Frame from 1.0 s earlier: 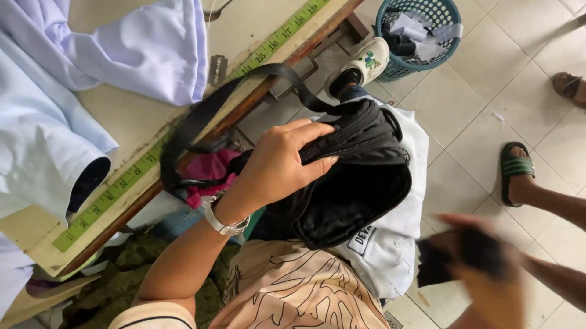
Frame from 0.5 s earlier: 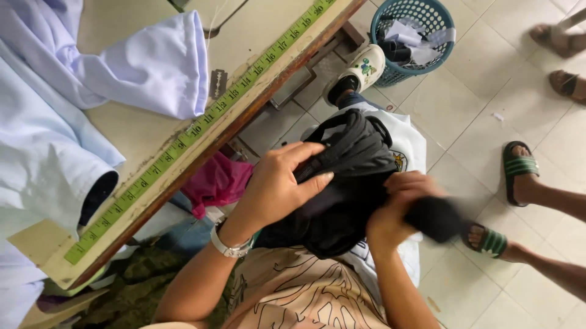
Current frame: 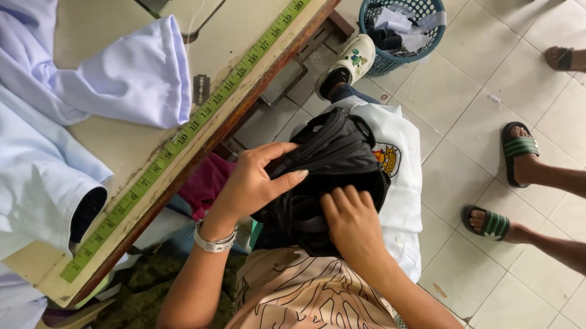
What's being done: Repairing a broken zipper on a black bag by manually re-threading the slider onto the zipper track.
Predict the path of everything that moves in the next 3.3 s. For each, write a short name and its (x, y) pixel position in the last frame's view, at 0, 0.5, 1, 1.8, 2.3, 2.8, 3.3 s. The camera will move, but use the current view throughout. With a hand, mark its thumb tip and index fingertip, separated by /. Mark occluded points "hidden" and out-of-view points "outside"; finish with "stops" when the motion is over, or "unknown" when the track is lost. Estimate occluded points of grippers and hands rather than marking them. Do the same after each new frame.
black zippered bag: (325, 181) (317, 185) (316, 184) (317, 182) (317, 180) (293, 190) (271, 216)
left hand: (304, 173)/(304, 154) (293, 180)/(291, 157) (287, 179)/(288, 161) (283, 181)/(286, 163) (284, 181)/(286, 163) (285, 199)/(281, 188) (248, 224)/(262, 193)
right hand: (328, 210)/(326, 205) (322, 217)/(316, 213) (317, 217)/(309, 211) (310, 216)/(307, 218) (311, 217)/(303, 212) (315, 210)/(304, 197) (303, 245)/(310, 206)

